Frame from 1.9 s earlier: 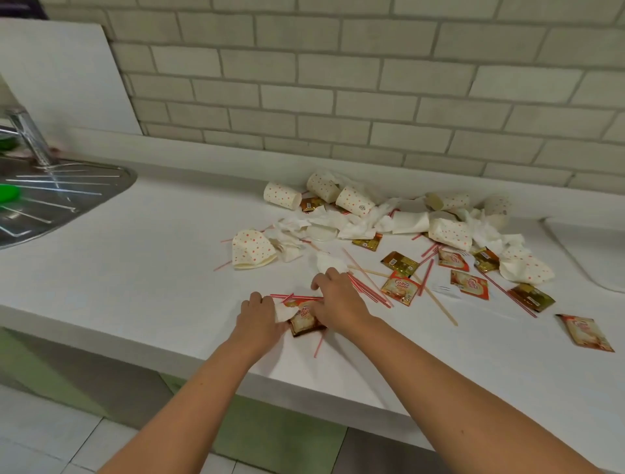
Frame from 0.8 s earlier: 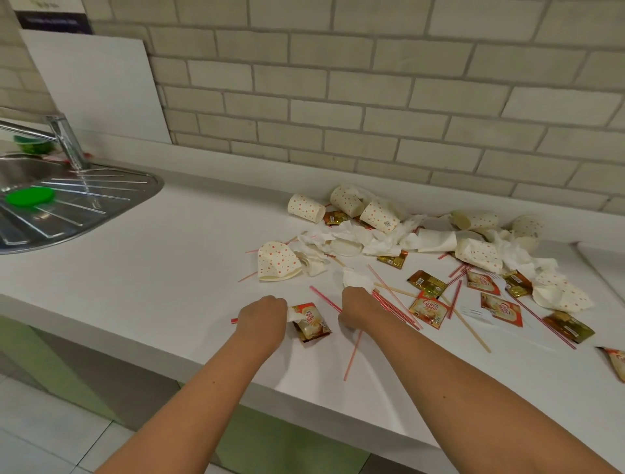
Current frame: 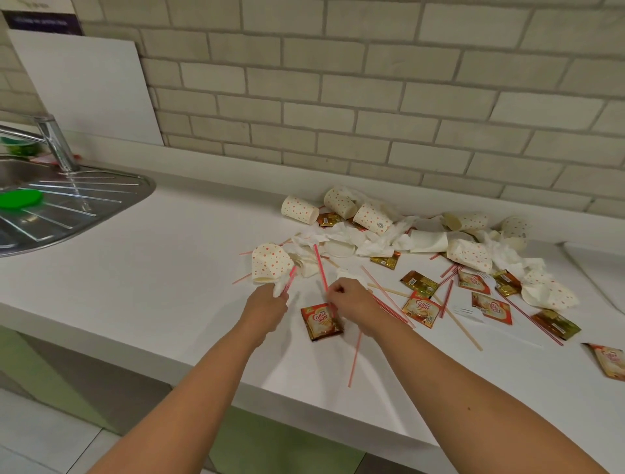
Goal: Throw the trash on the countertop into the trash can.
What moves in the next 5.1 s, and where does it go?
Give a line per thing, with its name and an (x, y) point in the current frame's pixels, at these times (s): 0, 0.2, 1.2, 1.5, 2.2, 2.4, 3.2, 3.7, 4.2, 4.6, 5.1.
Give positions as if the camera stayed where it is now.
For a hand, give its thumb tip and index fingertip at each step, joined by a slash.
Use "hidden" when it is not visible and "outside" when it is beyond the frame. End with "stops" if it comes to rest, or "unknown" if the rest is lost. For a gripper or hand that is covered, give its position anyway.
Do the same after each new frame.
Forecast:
red straws with tissue scrap: (284, 284) (286, 283) (332, 292) (485, 331) outside outside outside outside hidden hidden hidden
red striped straw: (322, 274) (300, 293) hidden hidden hidden hidden hidden hidden hidden hidden hidden
orange and brown sachets: (321, 322) (321, 322) (392, 318) outside outside outside hidden hidden hidden hidden hidden
thin pink straw: (354, 360) (354, 360) (354, 360) (354, 360) (354, 360) (354, 360) (354, 360) (354, 360) (354, 360) (377, 320) (362, 310)
bunch of red straws: (393, 311) (393, 311) (393, 311) (393, 311) (393, 311) (393, 311) (393, 311) (393, 311) (393, 311) (393, 311) (377, 306)
left hand: (282, 293)/(287, 299) (292, 288)/(296, 292) (341, 296)/(341, 304) (507, 332)/(502, 347) outside outside outside (601, 416)/(596, 412) (369, 327)/(360, 321) (349, 332)/(349, 339) (334, 326)/(333, 316)
right hand: (330, 292)/(327, 298) (305, 305)/(302, 306) (377, 299)/(391, 303) (541, 360)/(593, 360) outside outside outside (608, 434)/(620, 447) (427, 339)/(427, 343) (389, 307)/(392, 298) (396, 307)/(393, 308)

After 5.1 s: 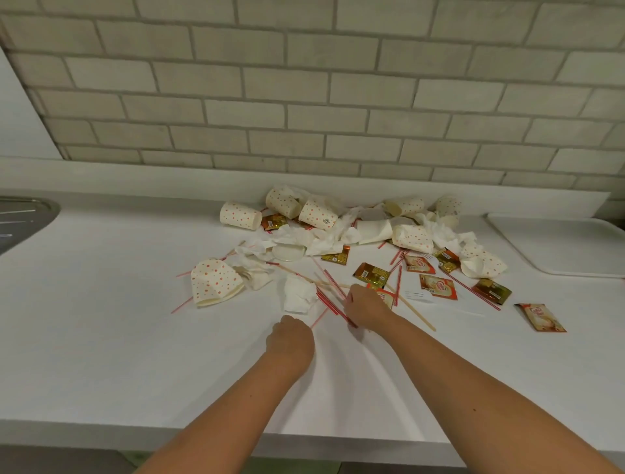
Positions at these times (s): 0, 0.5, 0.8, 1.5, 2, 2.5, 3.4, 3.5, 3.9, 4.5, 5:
thin pink straw: (318, 319) (314, 297) (302, 271) (237, 274) (185, 245) (201, 246) (273, 219) (298, 219) (452, 245) outside outside
bunch of red straws: (334, 307) (319, 293) (306, 282) hidden hidden hidden (327, 302) stops
crushed dotted paper cup: (216, 281) (216, 281) (216, 281) (216, 281) (218, 283) (231, 298) (305, 263) (327, 266) (464, 293) outside outside
crumpled white tissue wad: (254, 272) (254, 272) (254, 272) (254, 272) (253, 268) (248, 262) (347, 240) (364, 243) (498, 279) outside outside
left hand: (293, 337)/(290, 326) (302, 317)/(304, 301) (302, 282)/(311, 296) (236, 283)/(245, 288) (216, 276)/(188, 265) (214, 288)/(197, 277) (291, 248)/(276, 244) (314, 245)/(298, 245) (458, 269)/(441, 273) outside outside
right hand: (352, 304)/(350, 307) (338, 291)/(331, 295) (313, 294)/(314, 303) (275, 297)/(268, 278) (276, 271)/(262, 265) (248, 258)/(252, 260) (351, 226)/(346, 228) (364, 225)/(361, 228) (493, 264)/(509, 281) outside outside

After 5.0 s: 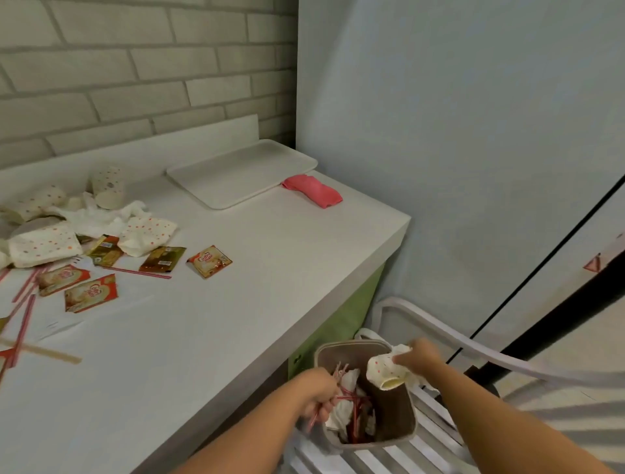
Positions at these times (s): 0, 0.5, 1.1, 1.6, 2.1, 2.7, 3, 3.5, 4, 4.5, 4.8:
crushed dotted paper cup: (387, 370) (348, 402) stops
crumpled white tissue wad: (404, 360) (361, 414) (361, 414) (361, 414) hidden hidden hidden hidden hidden hidden hidden
left hand: (327, 390)/(336, 398) (341, 385)/(346, 386) (326, 367)/(336, 361) (199, 308)/(210, 303) outside outside outside outside outside outside outside
right hand: (392, 359)/(403, 353) (380, 355)/(385, 357) (336, 354)/(351, 358) (223, 309)/(232, 315) (7, 387)/(17, 390) outside outside outside outside outside outside

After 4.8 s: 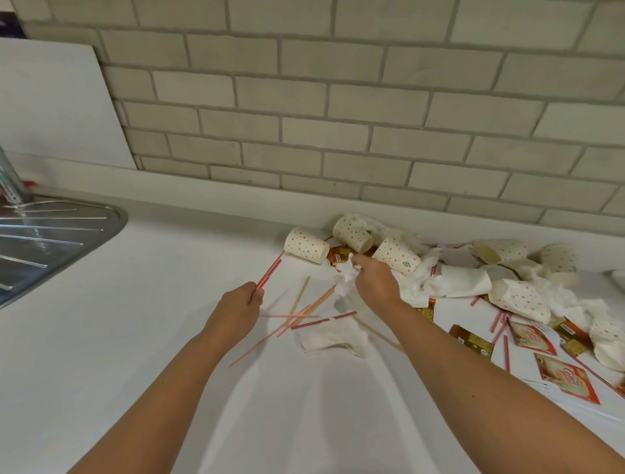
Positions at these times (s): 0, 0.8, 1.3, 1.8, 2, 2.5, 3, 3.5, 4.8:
bunch of red straws: (268, 275) (314, 280) (458, 336) outside outside outside outside hidden hidden
crumpled white tissue: (347, 279) (360, 339) (528, 398) outside outside outside outside outside hidden
small white napkin: (333, 338) (374, 365) (540, 430) outside outside outside outside outside hidden
left hand: (256, 284)/(257, 301) (306, 286)/(306, 303) (458, 327)/(471, 351) outside outside outside outside outside (509, 398)/(454, 353)
right hand: (366, 272)/(347, 268) (359, 324)/(350, 335) (506, 351)/(511, 365) outside outside outside outside outside (541, 397)/(539, 392)

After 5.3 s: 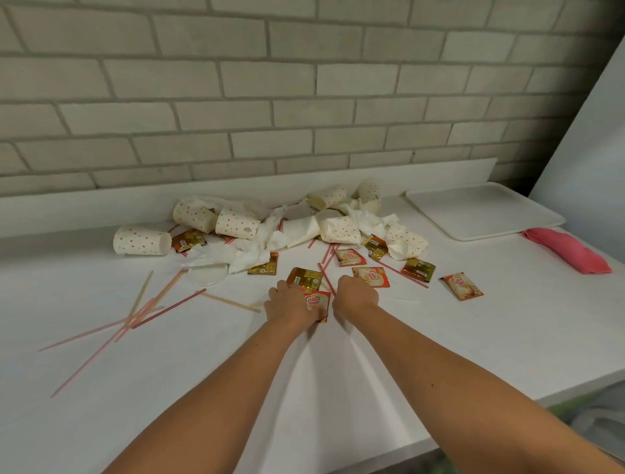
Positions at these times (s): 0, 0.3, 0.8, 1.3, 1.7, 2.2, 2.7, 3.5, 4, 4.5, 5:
orange creamer sachet: (315, 305) (306, 295) (300, 317) (244, 278) (192, 276) (106, 285) (65, 296) (91, 301) (169, 287) (318, 295) (373, 295)
red straw and wooden stirrer bunch: (327, 280) (333, 289) (329, 297) (316, 297) (275, 317) (219, 291) (200, 304) (181, 311) (232, 325) (372, 304) (495, 329)
dark red straw: (169, 308) (169, 308) (169, 308) (169, 308) (169, 308) (169, 308) (169, 308) (173, 326) (229, 328) (376, 312) (504, 339)
white plastic fork: (355, 290) (355, 290) (355, 290) (355, 290) (355, 290) (355, 290) (355, 290) (355, 290) (355, 290) (358, 300) (361, 310)
left hand: (327, 307)/(293, 286) (305, 295)/(299, 294) (300, 333)/(297, 298) (253, 291)/(251, 275) (207, 279)/(206, 278) (123, 287)/(125, 289) (83, 296)/(85, 297) (103, 306)/(105, 305) (179, 292)/(178, 289) (332, 293)/(329, 297) (385, 297)/(366, 278)
right hand: (342, 296)/(342, 288) (352, 305)/(355, 292) (348, 308)/(344, 295) (331, 311)/(319, 297) (296, 327)/(296, 326) (231, 305)/(231, 296) (229, 321)/(219, 317) (195, 314)/(198, 320) (258, 329)/(245, 315) (373, 311)/(371, 316) (502, 332)/(494, 342)

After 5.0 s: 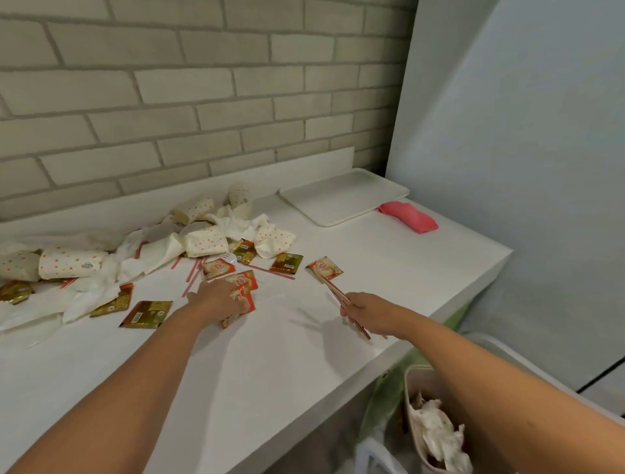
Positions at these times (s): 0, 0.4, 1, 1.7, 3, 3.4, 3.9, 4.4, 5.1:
orange creamer sachet: (240, 301) (244, 306) (462, 353) hidden hidden hidden hidden hidden hidden
red straw and wooden stirrer bunch: (344, 303) (376, 303) (481, 353) (477, 408) hidden hidden hidden hidden hidden
dark red straw: (349, 310) (382, 308) (432, 359) (482, 410) hidden hidden hidden hidden hidden
white plastic fork: (226, 320) (229, 328) (483, 353) hidden hidden hidden hidden hidden hidden
left hand: (248, 301)/(232, 285) (249, 318)/(236, 297) (468, 373)/(471, 371) (460, 407)/(450, 410) (230, 308)/(234, 304) (58, 363)/(70, 350) outside outside outside
right hand: (346, 305)/(341, 315) (378, 309)/(377, 322) (477, 365)/(482, 374) (494, 426)/(501, 433) (278, 322)/(278, 313) (161, 352)/(159, 335) (49, 378)/(55, 369) outside outside

